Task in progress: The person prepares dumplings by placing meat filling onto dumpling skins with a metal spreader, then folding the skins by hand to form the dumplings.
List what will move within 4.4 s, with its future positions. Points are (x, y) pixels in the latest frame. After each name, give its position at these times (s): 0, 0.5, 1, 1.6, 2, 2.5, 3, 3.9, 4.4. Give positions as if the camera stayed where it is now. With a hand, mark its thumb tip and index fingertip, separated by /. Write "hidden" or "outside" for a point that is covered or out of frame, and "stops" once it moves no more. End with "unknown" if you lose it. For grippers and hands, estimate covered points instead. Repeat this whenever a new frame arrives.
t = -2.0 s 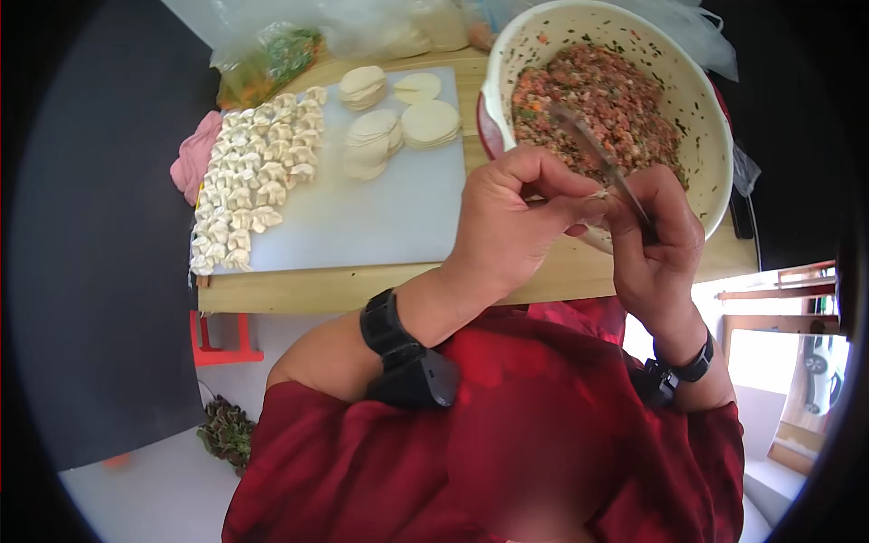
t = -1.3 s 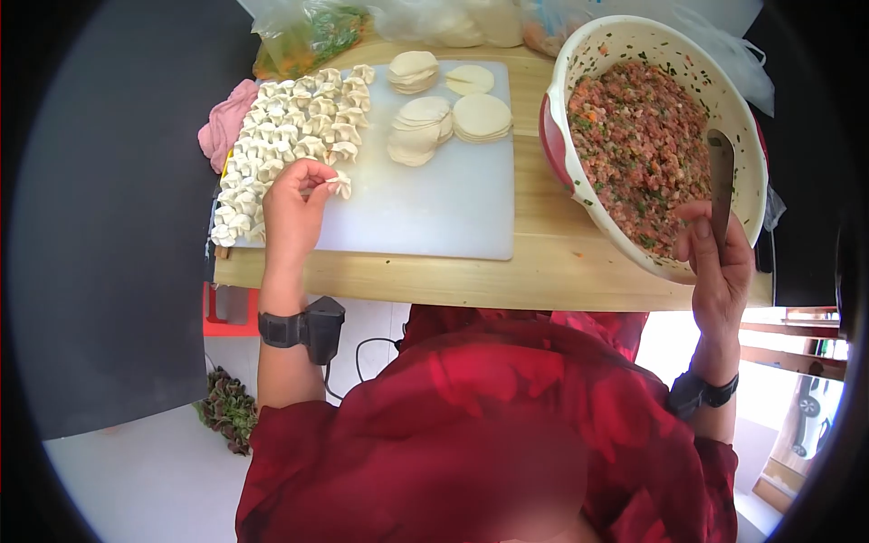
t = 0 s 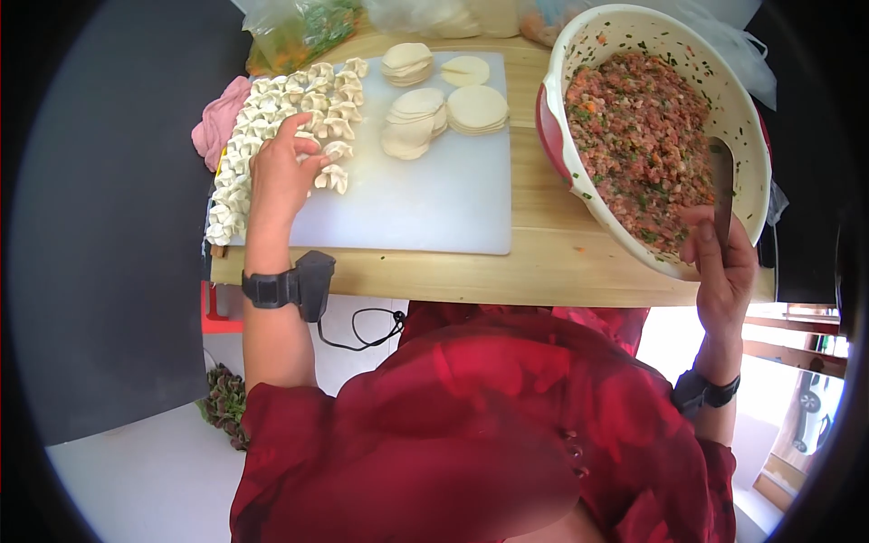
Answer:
metal spreader: (722, 193) (717, 196) (714, 197) (713, 194) (715, 195) (713, 192) (734, 180) (662, 185) (644, 203)
loose stack of dumpling skins: (414, 122) (414, 122) (414, 122) (414, 122) (427, 113) (476, 187) (487, 183) stops
round dumpling skin: hidden hidden hidden hidden hidden hidden (476, 159) (516, 205) (570, 236)
left hand: (318, 154)/(314, 138) (321, 147)/(323, 136) (334, 152)/(336, 137) (396, 139)/(388, 117) (449, 139)/(434, 84) (490, 189)/(473, 145) (458, 176)/(460, 163) (505, 179)/(520, 182) (562, 209)/(578, 213)
right hand: (704, 224)/(689, 216) (702, 225)/(687, 219) (700, 225)/(684, 219) (701, 224)/(684, 219) (703, 226)/(687, 222) (701, 224)/(685, 221) (720, 223)/(702, 217) (690, 197)/(683, 194) (668, 212)/(663, 202)

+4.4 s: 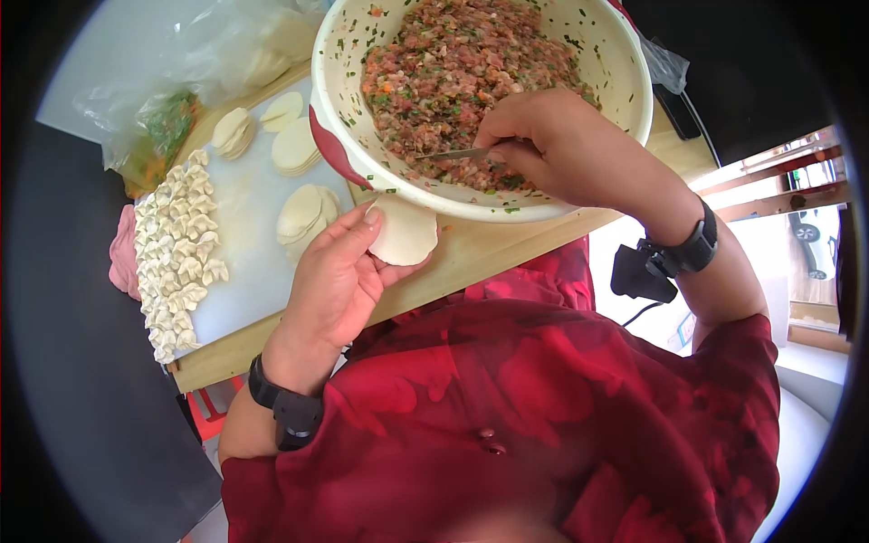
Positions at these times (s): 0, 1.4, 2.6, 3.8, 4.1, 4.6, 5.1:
metal spreader: (468, 153) (459, 207) (478, 162) (465, 84) (420, 127) (479, 93) (552, 83)
round dumpling skin: (402, 231) (415, 234) (459, 154) (467, 155) (443, 160) (315, 225) (215, 296)
left hand: (376, 212)/(404, 202) (369, 217)/(404, 200) (404, 145)/(452, 118) (435, 161)/(439, 133) (419, 165)/(419, 148) (292, 230)/(282, 221) (206, 301)/(204, 294)
right hand: (502, 148)/(492, 139) (531, 215)/(507, 197) (500, 190)/(500, 160) (477, 165)/(492, 145) (460, 162)/(460, 151) (449, 159)/(429, 148) (517, 135)/(502, 139)

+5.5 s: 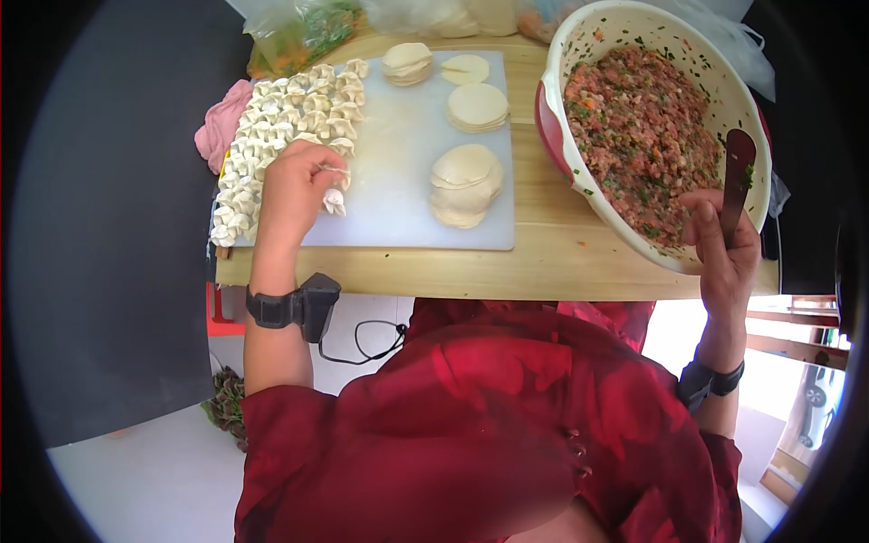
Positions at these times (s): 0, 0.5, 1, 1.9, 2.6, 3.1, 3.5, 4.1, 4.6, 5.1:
metal spreader: (736, 183) (709, 162) (702, 160) (496, 151) (616, 117) (625, 177) (651, 214) (657, 230) (649, 231) (683, 213)
round dumpling skin: hidden hidden (467, 158) (429, 162) (467, 232) (571, 225) (590, 233) (596, 234) (596, 240) (661, 201)
round dumpling skin: hidden hidden hidden (462, 203) (471, 172) (471, 172) (471, 172) (471, 172) (471, 172) hidden
left hand: (332, 175)/(337, 162) (403, 168)/(402, 155) (444, 150)/(444, 145) (406, 154)/(413, 132) (441, 205)/(464, 191) (537, 200)/(554, 191) (553, 203)/(568, 194) (555, 199)/(580, 195) (552, 207)/(579, 204) (610, 157)/(631, 149)
right hand: (703, 205)/(688, 201) (697, 200)/(685, 194) (721, 202)/(703, 200) (501, 209)/(512, 204) (644, 155)/(631, 160) (648, 190)/(640, 180) (684, 231)/(676, 234) (699, 271)/(685, 239) (691, 269)/(683, 242) (712, 251)/(706, 229)

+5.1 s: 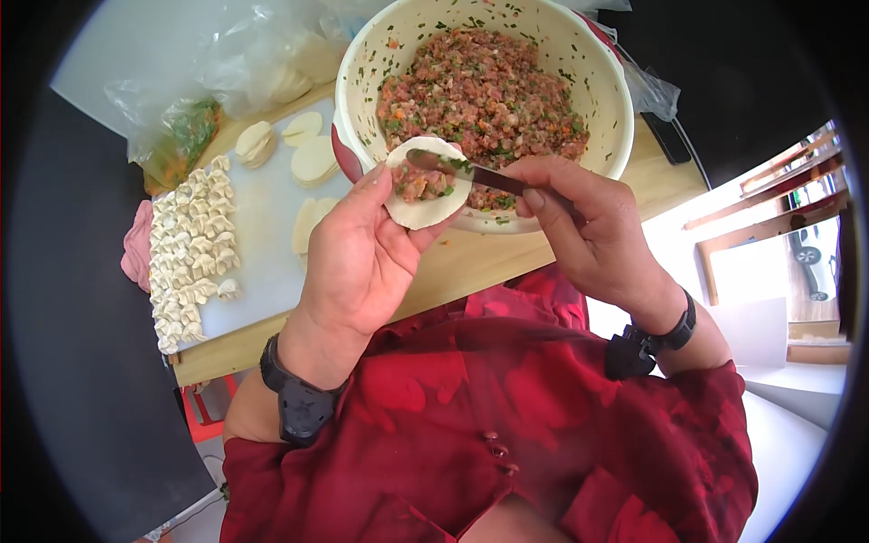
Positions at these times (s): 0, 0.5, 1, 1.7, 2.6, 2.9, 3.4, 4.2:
metal spreader: (482, 175) (470, 168) (475, 99) (425, 177) (467, 95) (494, 100) (487, 106) (465, 173)
round dumpling skin: (426, 182) (453, 173) (470, 164) (426, 184) (230, 292) (203, 309) (197, 312) hidden
left hand: (380, 166)/(416, 142) (405, 161)/(439, 139) (447, 157)/(469, 138) (411, 194)/(407, 168) (235, 291)/(228, 284) (201, 317)/(198, 311) (285, 262)/(277, 239) (298, 229)/(298, 222)
right hand: (539, 194)/(518, 176) (484, 204)/(489, 186) (475, 164)/(488, 146) (453, 198)/(463, 174) (467, 157)/(446, 153) (497, 149)/(477, 151) (525, 134)/(511, 138) (497, 172)/(485, 172)

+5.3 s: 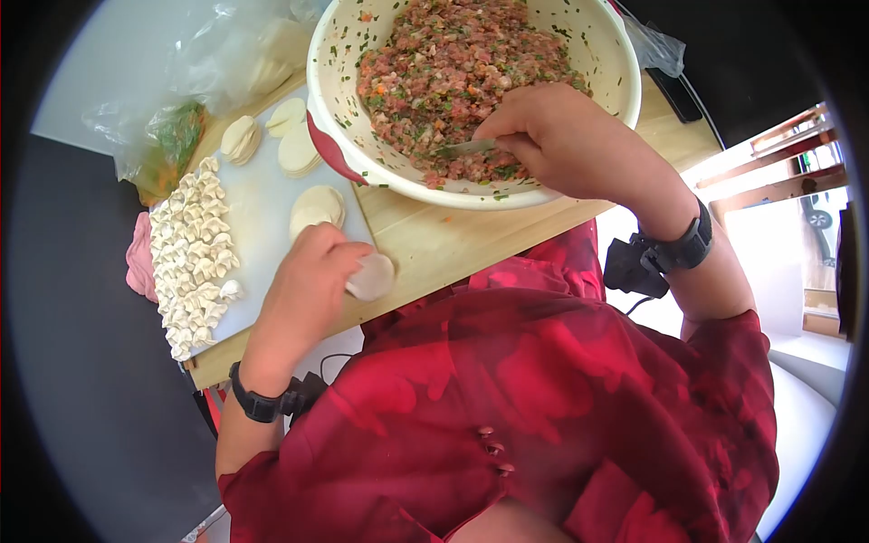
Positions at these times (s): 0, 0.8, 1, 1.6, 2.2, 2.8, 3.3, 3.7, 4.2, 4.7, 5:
metal spreader: (472, 147) (473, 152) (494, 155) (464, 176) (453, 195) (483, 118) (485, 127) (512, 83) (464, 105) (444, 60) (483, 48)
round dumpling skin: (369, 276) (372, 228) (400, 238) (418, 228) (396, 220) (409, 139) (408, 140) (405, 137) (429, 145) (438, 146) (409, 143)
left hand: (352, 267)/(359, 254) (347, 217)/(364, 206) (375, 222)/(395, 213) (372, 202)/(413, 191) (342, 209)/(384, 185) (349, 133)/(388, 108) (348, 134)/(385, 105) (347, 133)/(379, 106) (369, 117)/(416, 99) (441, 140)/(455, 117) (392, 133)/(423, 110)
right hand: (510, 139)/(489, 134) (508, 146)/(491, 142) (532, 147)/(514, 144) (533, 182)/(510, 175) (527, 201)/(496, 183) (554, 143)/(530, 117) (541, 146)/(517, 123) (564, 110)/(542, 86) (490, 153)/(486, 131) (454, 108)/(458, 104) (463, 109)/(465, 107)

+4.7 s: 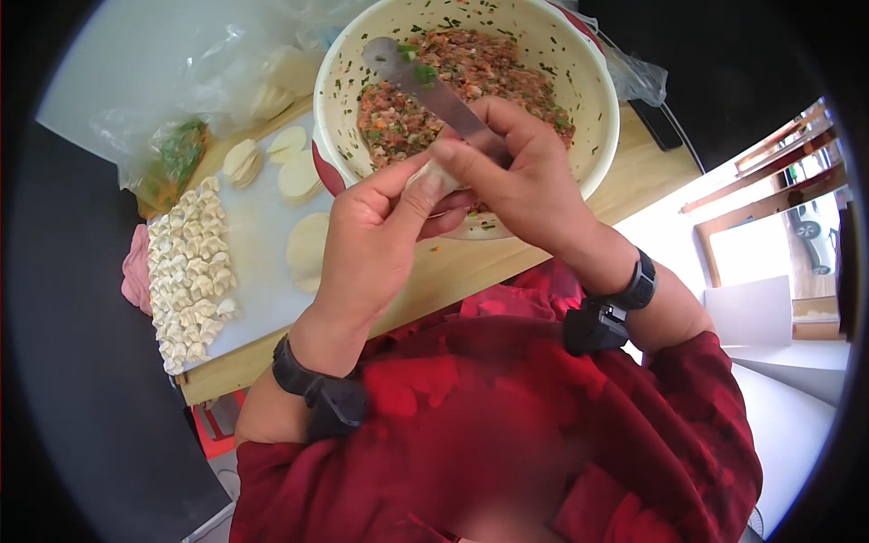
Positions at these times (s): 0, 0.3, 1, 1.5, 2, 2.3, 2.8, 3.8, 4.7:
metal spreader: (441, 102) (476, 92) (420, 141) (398, 147) (467, 127) (470, 125) (466, 159) (489, 193) (307, 195)
round dumpling skin: (434, 181) (413, 177) (416, 184) (350, 222) (229, 336) (230, 327) stops
left hand: (437, 176)/(449, 153) (394, 168)/(421, 147) (397, 184)/(396, 172) (324, 228)/(315, 218) (222, 335)/(219, 332) (223, 331)/(219, 325) (311, 273)/(299, 261) (296, 254)/(295, 249) (290, 250)/(287, 238)
right hand: (449, 146)/(452, 142) (457, 148)/(459, 146) (433, 182)/(433, 169) (418, 188)/(406, 168) (468, 169)/(463, 168) (471, 168)/(465, 165) (508, 160)/(492, 149) (520, 182)/(507, 179) (311, 260)/(343, 265)

